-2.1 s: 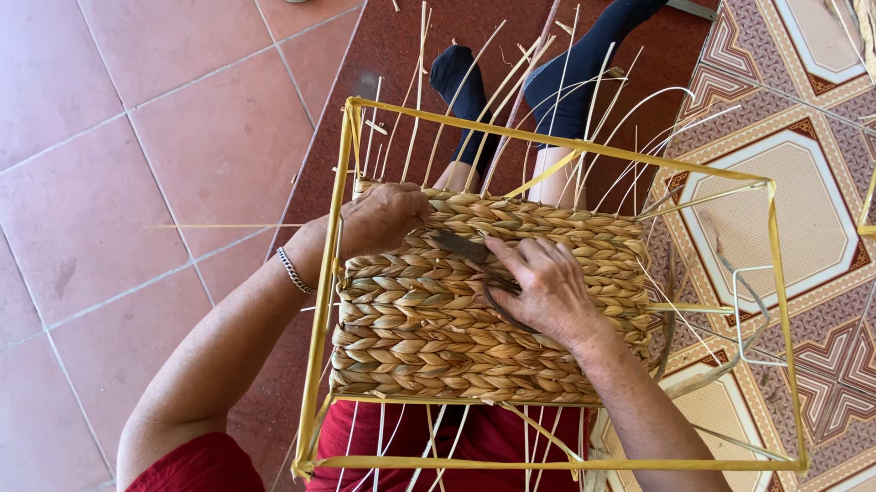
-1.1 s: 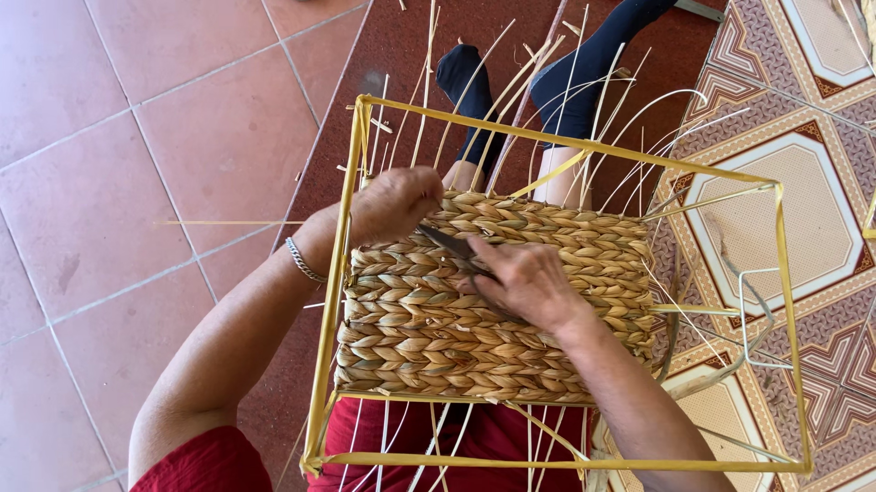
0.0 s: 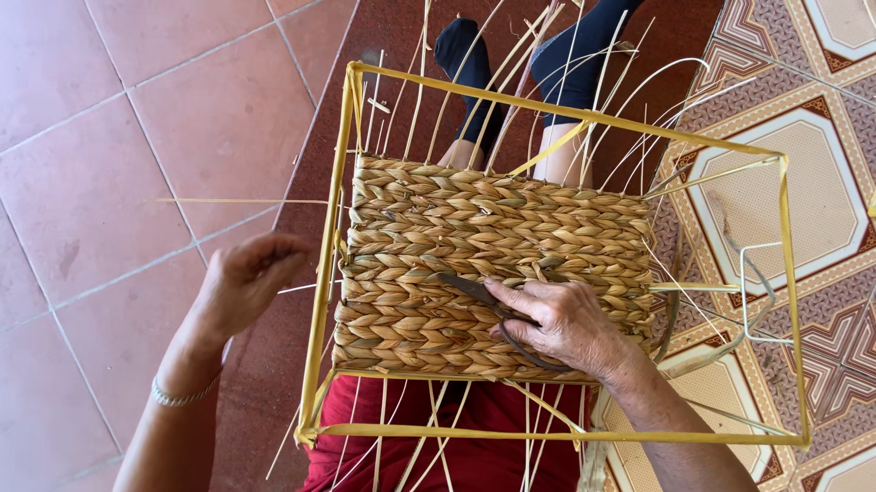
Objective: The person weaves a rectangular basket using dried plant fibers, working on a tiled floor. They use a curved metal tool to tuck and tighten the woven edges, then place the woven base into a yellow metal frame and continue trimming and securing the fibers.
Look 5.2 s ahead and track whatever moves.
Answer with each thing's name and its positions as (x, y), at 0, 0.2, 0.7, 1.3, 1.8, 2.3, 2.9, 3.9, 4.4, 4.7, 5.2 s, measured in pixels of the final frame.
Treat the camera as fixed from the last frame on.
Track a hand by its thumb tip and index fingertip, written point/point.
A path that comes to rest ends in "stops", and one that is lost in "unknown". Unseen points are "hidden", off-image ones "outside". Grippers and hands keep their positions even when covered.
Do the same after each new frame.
dark metal scissors: (495, 306) (495, 310) (488, 305) (515, 309) (496, 297) (489, 308) (496, 309) (482, 305) (509, 296) (493, 301) (480, 302)
left hand: (299, 258)/(306, 247) (272, 297)/(277, 285) (309, 329)/(316, 312) (435, 334)/(442, 304) (451, 282)/(448, 279) (419, 266)/(422, 259) (405, 295)/(409, 279) (416, 275)/(414, 272) (409, 300)/(428, 280) (414, 286)/(417, 278) (410, 284)/(411, 274)
right hand: (497, 337)/(486, 285) (494, 332)/(483, 288) (490, 329)/(482, 283) (516, 345)/(510, 289) (492, 329)/(486, 272) (494, 334)/(484, 284) (501, 344)/(495, 286) (484, 331)/(481, 280) (502, 326)/(511, 270) (495, 337)/(498, 281) (483, 346)/(481, 281)

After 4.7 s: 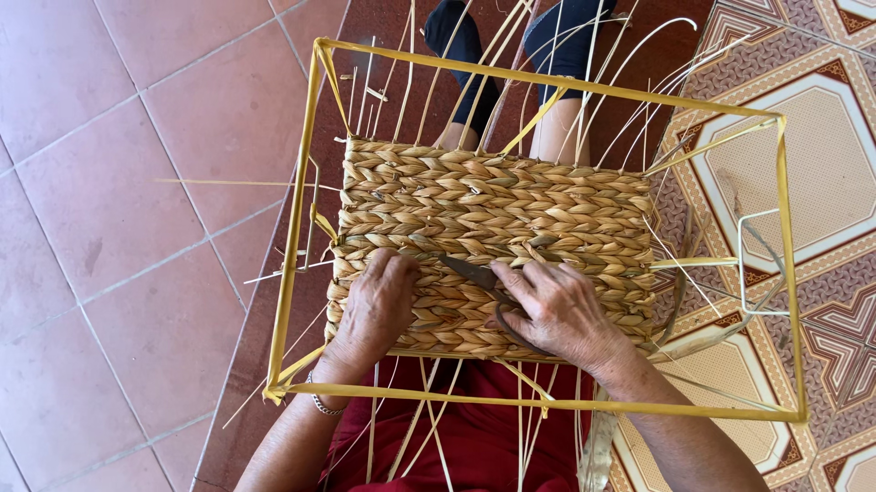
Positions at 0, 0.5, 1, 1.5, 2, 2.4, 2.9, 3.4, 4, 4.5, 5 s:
dark metal scissors: (493, 284) (478, 286) (473, 284) (465, 282) (460, 288) (491, 272) (514, 236) (516, 232) (555, 213) (543, 211) (525, 204)
left hand: (411, 271)/(414, 263) (407, 269)/(408, 259) (383, 266)/(381, 260) (414, 266)/(415, 260) (409, 265)/(408, 260) (412, 257)/(416, 251) (434, 255)/(440, 249) stops
right hand: (496, 321)/(497, 265) (483, 330)/(479, 264) (480, 324)/(473, 261) (466, 327)/(465, 257) (459, 325)/(462, 262) (497, 300)/(493, 249) (515, 259)/(519, 216) (517, 253)/(520, 214) (540, 240)/(564, 192) (545, 233)/(548, 196) (523, 222)/(526, 186)

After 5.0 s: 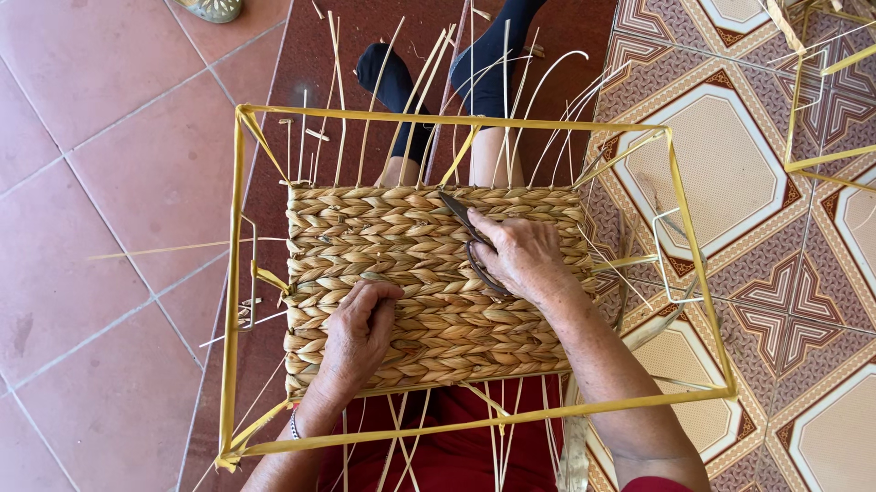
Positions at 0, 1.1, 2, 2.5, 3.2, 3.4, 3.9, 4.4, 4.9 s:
dark metal scissors: (474, 232) (495, 265) (483, 288) (454, 283) (552, 283) (553, 294) (554, 320) (540, 319) (531, 322)
left hand: (389, 301)/(395, 293) (386, 285)/(397, 278) (411, 242)/(412, 234) (416, 250)/(423, 248) (433, 241)/(439, 233) (470, 271)/(484, 265) (481, 249)/(484, 238) (508, 269)/(507, 269) (502, 265)/(503, 263)
right hand: (474, 249)/(472, 215) (486, 294)/(498, 247) (487, 325)/(490, 270) (456, 311)/(453, 263) (528, 320)/(557, 272) (531, 328)/(561, 287) (529, 350)/(561, 304) (520, 349)/(557, 313) (507, 361)/(548, 312)

